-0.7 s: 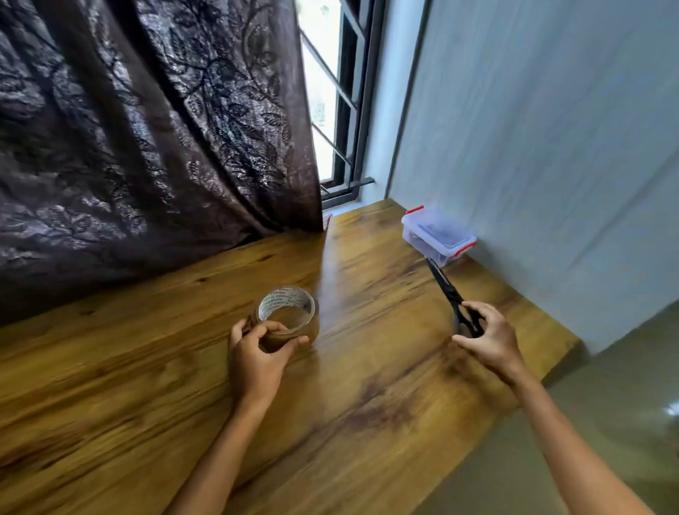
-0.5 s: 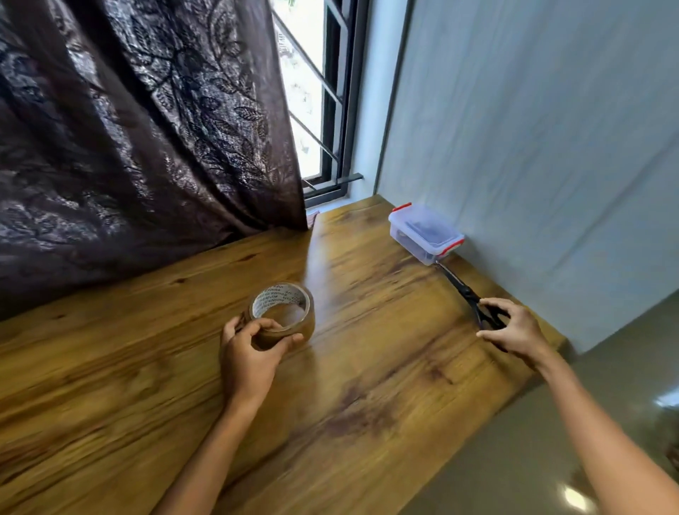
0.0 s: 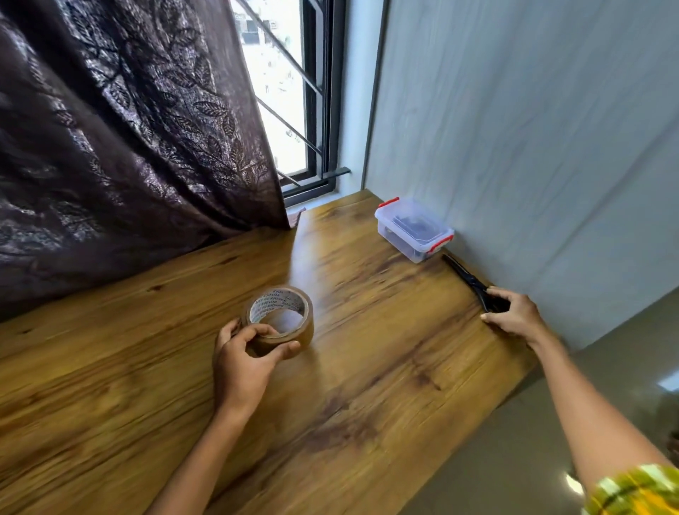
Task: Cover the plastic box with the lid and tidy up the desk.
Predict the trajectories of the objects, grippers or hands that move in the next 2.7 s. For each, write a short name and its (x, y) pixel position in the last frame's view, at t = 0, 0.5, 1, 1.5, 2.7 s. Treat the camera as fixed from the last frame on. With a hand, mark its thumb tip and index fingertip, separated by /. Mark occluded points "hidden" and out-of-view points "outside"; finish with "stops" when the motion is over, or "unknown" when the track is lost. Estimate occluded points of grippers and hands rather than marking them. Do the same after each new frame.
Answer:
black scissors: (475, 285) (494, 299) stops
brown tape roll: (279, 317) (294, 323) (315, 337) (382, 312) (451, 275)
left hand: (295, 345)/(277, 334) (309, 353)/(291, 336) (333, 375)/(312, 355) (340, 366)/(302, 315) (324, 356)/(316, 344)
right hand: (483, 319)/(488, 291) (462, 310)/(476, 291) (334, 333)/(338, 337) (403, 310)/(399, 316) (467, 274)/(481, 289)

